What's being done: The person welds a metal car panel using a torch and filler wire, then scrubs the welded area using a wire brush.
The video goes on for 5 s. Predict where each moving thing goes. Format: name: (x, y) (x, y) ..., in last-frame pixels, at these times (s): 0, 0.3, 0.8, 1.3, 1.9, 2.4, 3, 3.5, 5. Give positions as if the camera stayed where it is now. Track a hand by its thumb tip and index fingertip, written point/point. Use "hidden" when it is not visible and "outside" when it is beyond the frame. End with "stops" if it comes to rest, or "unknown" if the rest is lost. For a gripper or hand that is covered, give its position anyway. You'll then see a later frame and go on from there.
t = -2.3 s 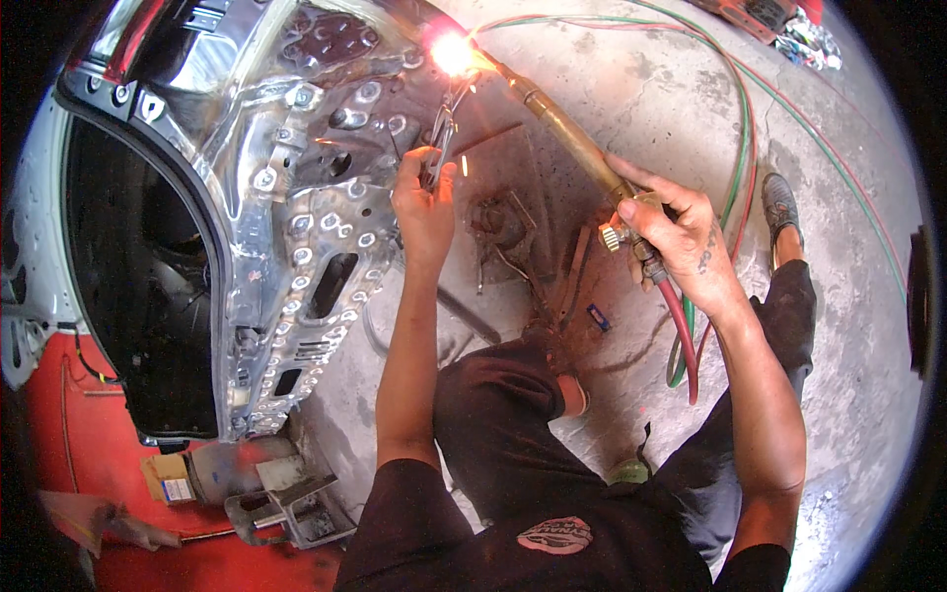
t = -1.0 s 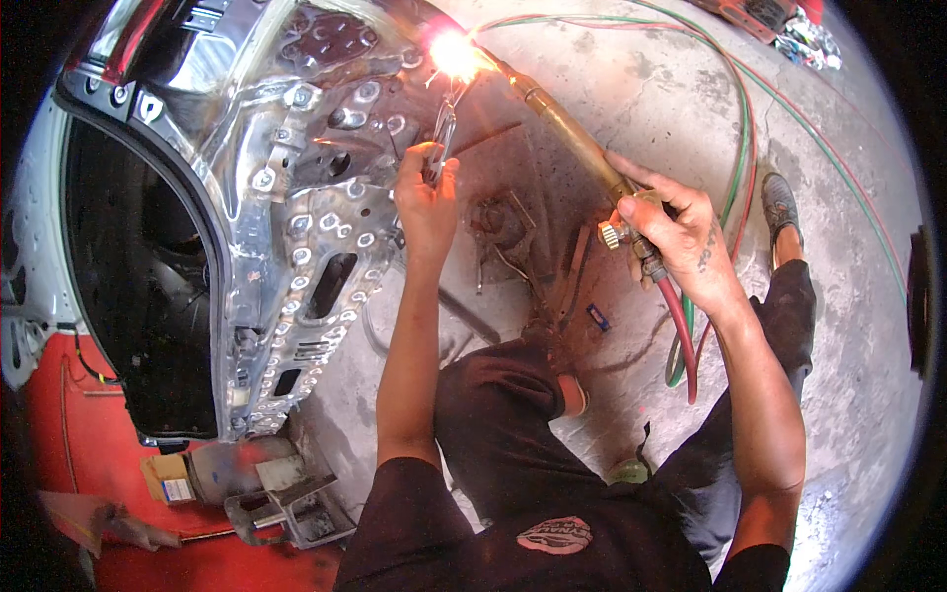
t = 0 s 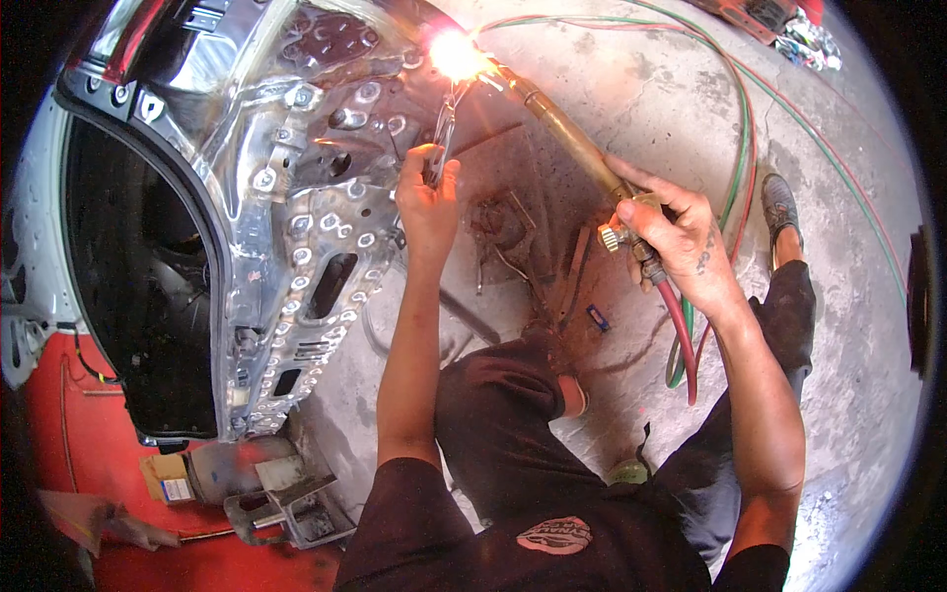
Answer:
brass welding torch with hoses: (587, 157) (588, 157) (588, 157) (587, 157) (590, 157) (588, 157) (588, 155) (587, 154) (746, 172)
left hand: (454, 165)/(441, 155) (455, 163)/(441, 155) (455, 163)/(443, 156) (450, 161)/(441, 153) (455, 160)/(443, 153) (456, 159)/(442, 152) (455, 158)/(444, 152) (456, 157)/(444, 151) (587, 287)/(573, 277)
right hand: (621, 207)/(609, 171) (622, 207)/(610, 172) (621, 209)/(610, 174) (621, 209)/(610, 171) (623, 209)/(611, 171) (623, 210)/(611, 171) (623, 208)/(610, 171) (621, 207)/(610, 170) (766, 187)/(760, 164)

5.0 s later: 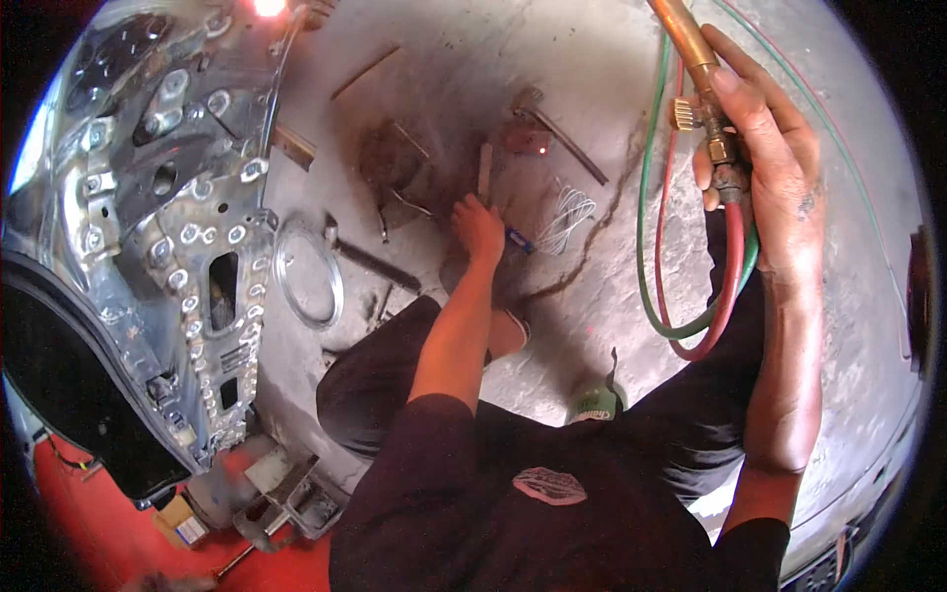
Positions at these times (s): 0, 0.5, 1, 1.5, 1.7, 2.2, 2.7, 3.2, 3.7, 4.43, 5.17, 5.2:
brass welding torch with hoses: (695, 56) (707, 53) (733, 40) (683, 32) (681, 26) (681, 27) (715, 55) (722, 68) (684, 57) (668, 47) (659, 48) (660, 48)
small hammer: (561, 138) (552, 118) (521, 85) (262, 59) (266, 57) (273, 48) (499, 156) (561, 158) stops
wooden-handled wire brush: (484, 175) (484, 175) (484, 175) (484, 175) (484, 175) (484, 175) (486, 176) (487, 177) (472, 180) (244, 20) (223, 43) (224, 32)
left hand: (506, 206)/(488, 197) (584, 160)/(568, 142) (508, 119)/(503, 123) (297, 101)/(281, 100) (291, 98)/(271, 96) (294, 95)/(276, 97) (483, 177)/(470, 175) (492, 202)/(473, 193) (495, 210)/(483, 198) (298, 50)/(271, 60) (310, 80)/(288, 96) (309, 76)/(288, 92)
right hand: (734, 78)/(714, 49) (739, 70)/(713, 42) (758, 86)/(732, 51) (721, 85)/(694, 47) (718, 75)/(691, 40) (715, 80)/(689, 42) (732, 78)/(702, 40) (747, 80)/(719, 42) (726, 117)/(711, 75) (711, 117)/(683, 59) (715, 121)/(694, 67) (714, 123)/(693, 68)

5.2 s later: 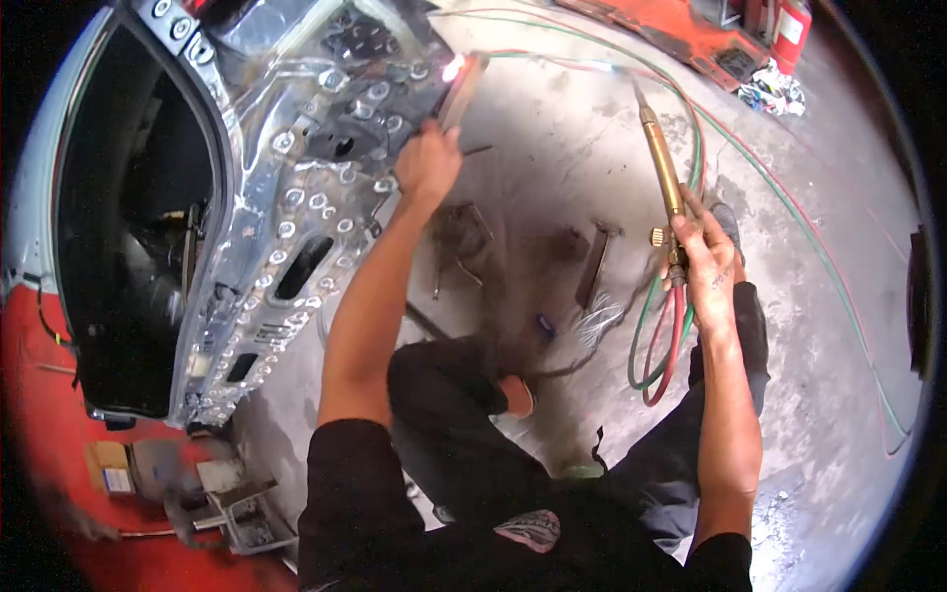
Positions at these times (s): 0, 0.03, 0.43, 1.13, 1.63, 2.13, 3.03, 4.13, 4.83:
brass welding torch with hoses: (666, 178) (666, 178) (697, 187) (712, 205) (720, 198) (719, 191) (693, 210) (676, 212) (713, 210)
wooden-handled wire brush: (459, 96) (463, 90) (496, 181) (462, 135) (472, 145) (500, 187) (546, 259) stops
bundle of filler wire: (595, 320) (595, 320) (595, 320) (595, 320) (595, 320) (595, 320) (595, 320) (555, 284) (304, 304)
left hand: (454, 146)/(431, 149) (454, 143)/(432, 146) (479, 210)/(472, 208) (442, 131)/(464, 132) (452, 136)/(476, 141) (436, 133)/(454, 140) (602, 347)/(607, 327) (533, 292)/(544, 278) (273, 323)/(275, 305)
right hand: (687, 214)/(688, 191) (687, 215)/(686, 192) (706, 226)/(705, 195) (723, 236)/(731, 218) (735, 233)/(744, 216) (733, 233)/(739, 213) (699, 222)/(705, 199) (681, 247)/(685, 212) (728, 272)/(733, 213)

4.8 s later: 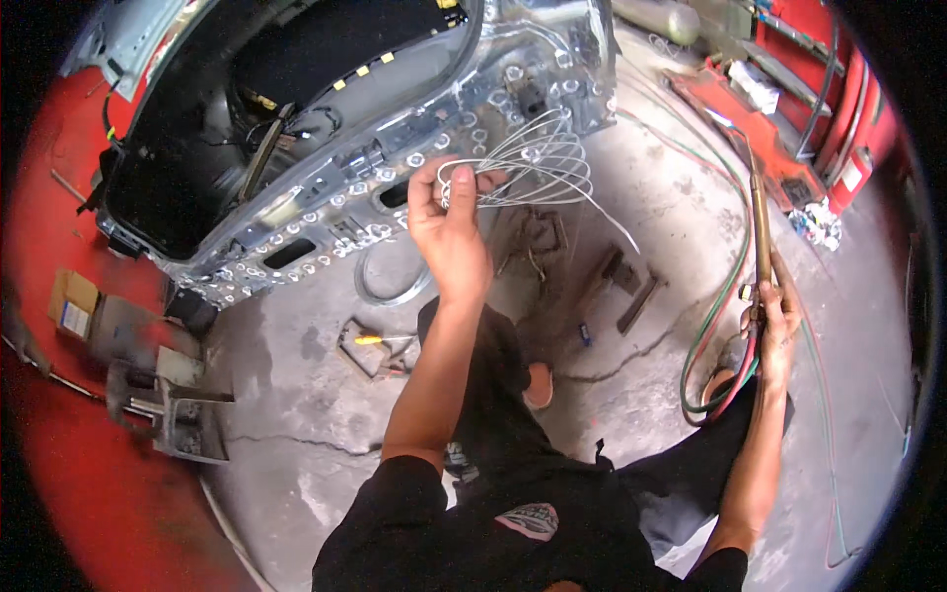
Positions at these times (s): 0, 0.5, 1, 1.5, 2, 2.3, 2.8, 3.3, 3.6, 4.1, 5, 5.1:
brass welding torch with hoses: (762, 244) (768, 261) (770, 266) (762, 261) (753, 265) (736, 255) (735, 231) (700, 234) (676, 220) (658, 231) (642, 216) (639, 221)
bundle of filler wire: (530, 166) (531, 130) (538, 75) (552, 116) (534, 101) (526, 83) (557, 100) (533, 113) (531, 139) (575, 179) (582, 178) (593, 182)
left hand: (467, 172)/(473, 162) (500, 126)/(519, 112) (538, 100)/(532, 80) (576, 143)/(561, 125) (552, 127)/(537, 121) (555, 103)/(559, 110) (553, 131)/(560, 118) (522, 156)/(525, 145) (514, 187)/(519, 176) (532, 210)/(538, 204) (555, 211)/(557, 211) (565, 213)/(566, 214)
right hand: (767, 278)/(770, 255) (771, 294)/(778, 270) (771, 302)/(776, 276) (762, 304)/(769, 275) (750, 305)/(759, 275) (739, 298)/(748, 267) (735, 269)/(739, 243) (694, 266)/(704, 248) (672, 249)/(677, 229) (654, 267)/(661, 245) (633, 257)/(643, 229) (631, 261)/(641, 234)

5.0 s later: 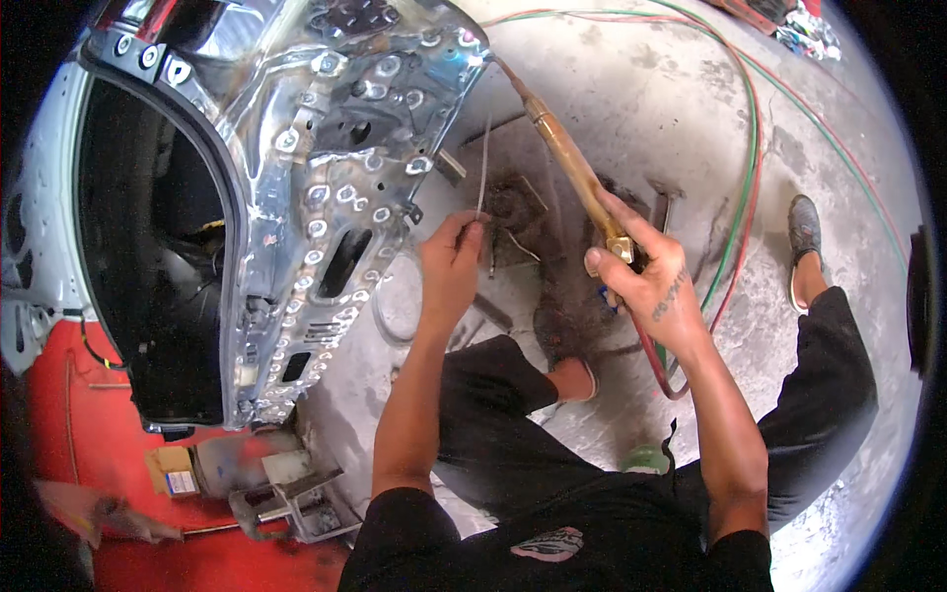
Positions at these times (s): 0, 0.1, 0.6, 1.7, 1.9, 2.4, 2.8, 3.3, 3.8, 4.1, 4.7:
brass welding torch with hoses: (584, 185) (585, 193) (578, 187) (564, 182) (564, 182) (562, 183) (564, 181) (563, 181) (566, 183) (568, 181) (566, 211)
bundle of filler wire: (484, 170) (500, 166) (473, 170) (461, 167) (462, 165) (463, 164) (463, 163) (461, 163) (464, 163) (465, 161) (523, 159)
left hand: (479, 226)/(486, 220) (492, 223)/(497, 217) (463, 226)/(465, 215) (444, 220)/(444, 212) (447, 219)/(446, 210) (448, 215)/(446, 208) (448, 213)/(446, 206) (448, 214)/(446, 207) (449, 214)/(448, 206) (450, 215)/(450, 206) (534, 183)/(547, 182)
right hand: (593, 261)/(597, 199) (593, 265)/(598, 206) (590, 264)/(595, 203) (575, 243)/(578, 195) (578, 241)/(577, 197) (578, 243)/(577, 198) (576, 242)/(579, 194) (578, 249)/(578, 194) (581, 249)/(580, 196) (582, 248)/(581, 197) (567, 292)/(585, 227)

